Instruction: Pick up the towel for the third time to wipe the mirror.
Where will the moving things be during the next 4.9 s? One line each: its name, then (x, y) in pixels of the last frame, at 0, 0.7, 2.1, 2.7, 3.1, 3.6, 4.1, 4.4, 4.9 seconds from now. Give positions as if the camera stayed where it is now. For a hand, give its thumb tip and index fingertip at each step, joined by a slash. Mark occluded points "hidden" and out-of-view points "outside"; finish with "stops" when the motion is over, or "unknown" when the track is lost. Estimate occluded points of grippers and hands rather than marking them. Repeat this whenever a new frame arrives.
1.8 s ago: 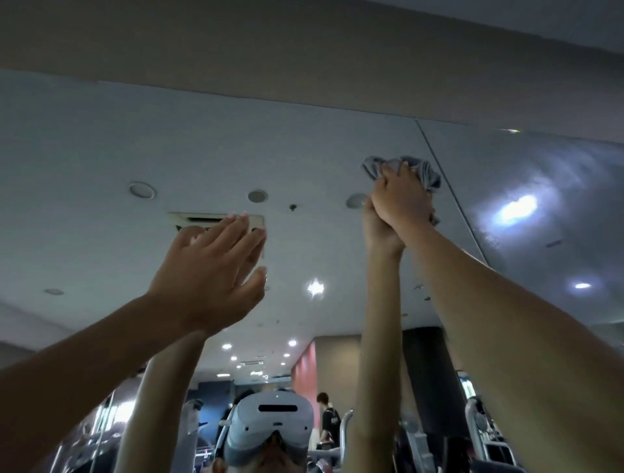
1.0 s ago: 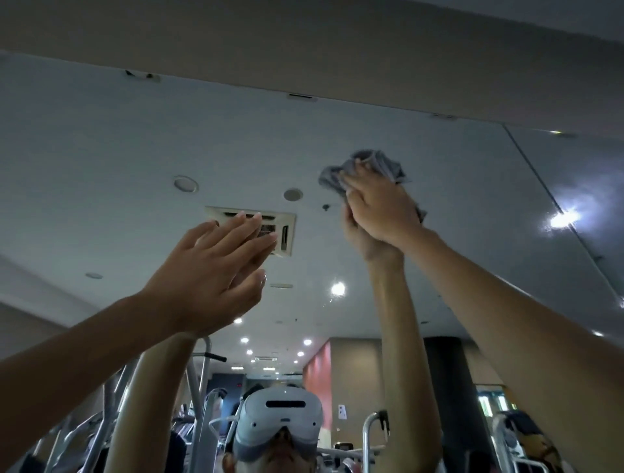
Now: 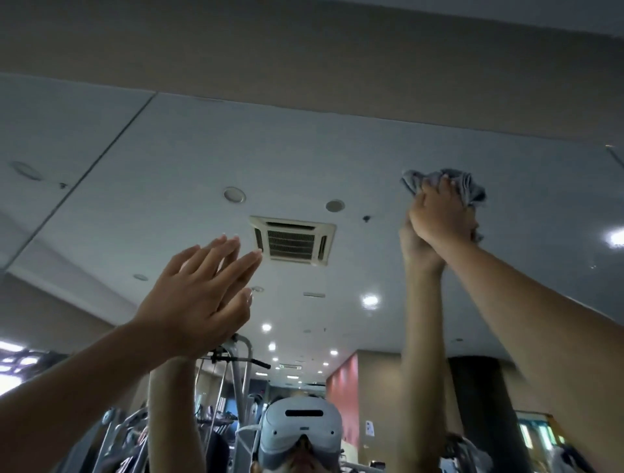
grey towel: (446, 192) (305, 161) (151, 199) (198, 204) (214, 259) (303, 279) (399, 267) (489, 213) (571, 220)
left hand: (246, 290)/(252, 254) (202, 281)/(214, 239) (44, 289)/(10, 255) (44, 315)/(14, 275) (112, 330)/(78, 291) (235, 337)/(194, 291) (365, 347)/(316, 301) (416, 372)/(377, 333) (511, 363)/(463, 321)
right hand: (422, 193)/(424, 178) (284, 171)/(288, 156) (137, 218)/(122, 201) (191, 219)/(177, 199) (212, 295)/(179, 270) (311, 316)/(272, 288) (408, 305)/(368, 275) (470, 223)/(458, 199) (560, 230)/(540, 207)

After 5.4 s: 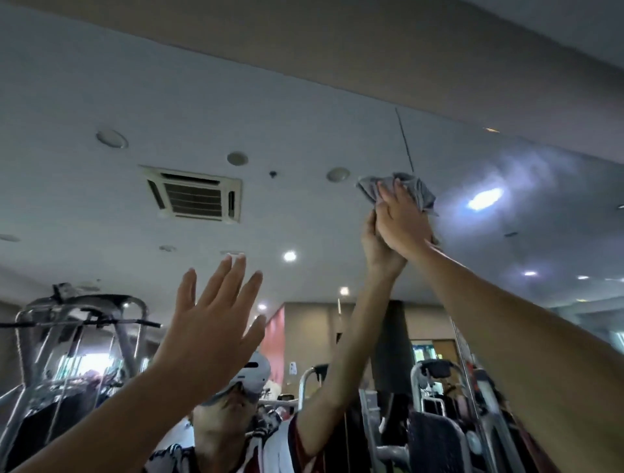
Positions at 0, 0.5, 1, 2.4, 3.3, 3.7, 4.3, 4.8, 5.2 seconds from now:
grey towel: (399, 196) (444, 259) (446, 305) (209, 233) outside outside outside outside outside
left hand: (259, 304)/(245, 278) (280, 347)/(273, 305) (278, 357)/(273, 317) outside outside outside outside outside outside
right hand: (384, 200)/(383, 178) (426, 271)/(427, 242) (437, 313)/(438, 285) (171, 247)/(199, 217) outside outside outside outside outside

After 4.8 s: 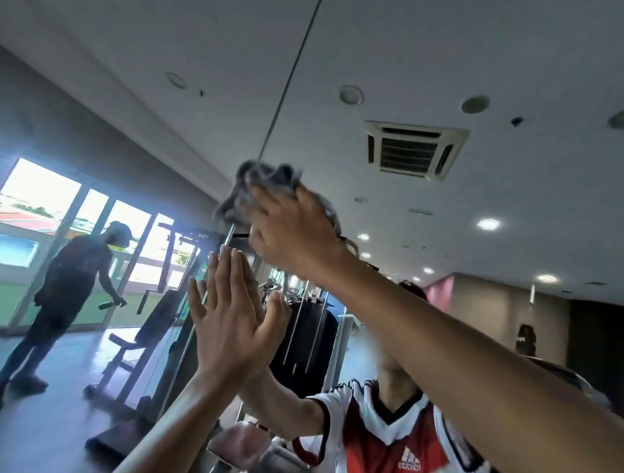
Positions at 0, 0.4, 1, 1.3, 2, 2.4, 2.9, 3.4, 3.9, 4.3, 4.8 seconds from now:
grey towel: (272, 197) (313, 156) (290, 211) (401, 252) (600, 256) outside outside outside outside outside outside
left hand: (272, 292)/(233, 250) (263, 294)/(220, 258) (246, 332)/(218, 298) (279, 383)/(247, 337) (479, 436)/(415, 377) (620, 447)/(558, 376) outside outside outside outside outside
right hand: (254, 224)/(242, 196) (284, 176)/(281, 146) (267, 239)/(259, 200) (391, 288)/(364, 256) (572, 284)/(544, 242) outside outside outside outside outside outside

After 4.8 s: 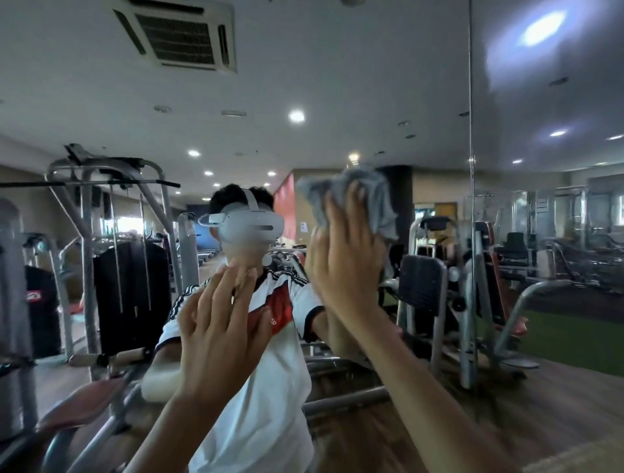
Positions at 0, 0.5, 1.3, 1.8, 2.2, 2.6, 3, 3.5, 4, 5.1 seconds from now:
grey towel: (351, 202) (307, 196) (4, 284) outside outside outside outside outside outside (3, 314)
left hand: (263, 306)/(243, 269) (136, 314)/(111, 270) outside outside outside outside outside outside outside outside
right hand: (327, 226)/(338, 190) (272, 212)/(294, 181) outside outside outside outside outside outside outside outside

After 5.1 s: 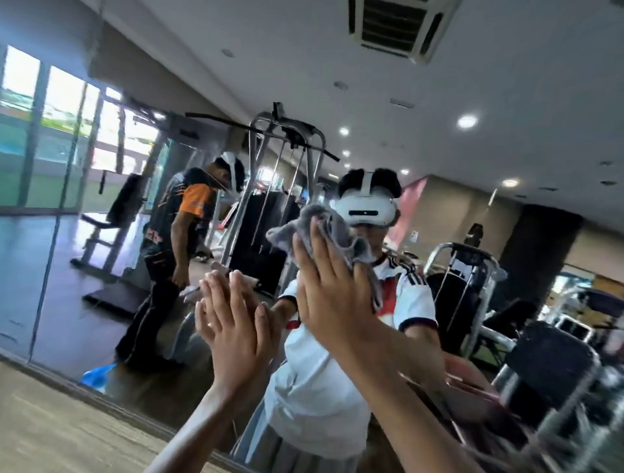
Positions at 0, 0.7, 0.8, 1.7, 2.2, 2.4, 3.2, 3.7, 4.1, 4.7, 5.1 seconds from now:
grey towel: (324, 240) (482, 370) (583, 387) outside outside outside (353, 356) (225, 312) (151, 320) (86, 294) (185, 373)
left hand: (256, 306)/(229, 272) (384, 350)/(366, 307) (401, 363)/(386, 318) (506, 449)/(523, 411) outside/(535, 443) outside/(473, 438) (233, 381)/(226, 341) (115, 360)/(92, 336) (67, 372)/(43, 349) (8, 400)/(13, 355) (38, 407)/(28, 367)
right hand: (305, 270)/(303, 230) (462, 398)/(451, 358) (555, 408)/(557, 368) (601, 468)/(615, 434) outside/(612, 453) outside (321, 369)/(343, 340) (200, 334)/(203, 300) (144, 350)/(135, 327) (69, 322)/(69, 303) (183, 405)/(172, 389)

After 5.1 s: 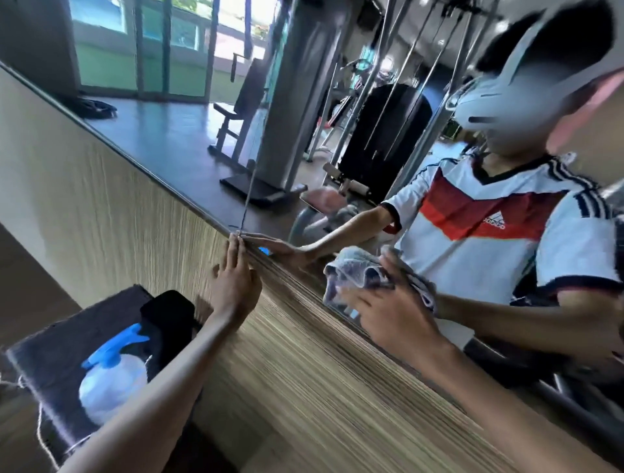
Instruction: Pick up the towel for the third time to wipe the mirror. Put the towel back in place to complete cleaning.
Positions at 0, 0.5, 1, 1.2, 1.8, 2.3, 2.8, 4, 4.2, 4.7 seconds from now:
grey towel: (372, 279) (409, 328) (477, 393) (597, 406) outside outside outside outside outside outside
left hand: (248, 273)/(237, 240) (303, 307)/(282, 274) (403, 366)/(360, 334) (417, 374)/(380, 346) (561, 471)/(491, 412) outside outside outside outside outside
right hand: (374, 308)/(358, 289) (416, 361)/(394, 334) (493, 434)/(461, 399) (594, 433)/(555, 391) outside outside outside outside outside outside

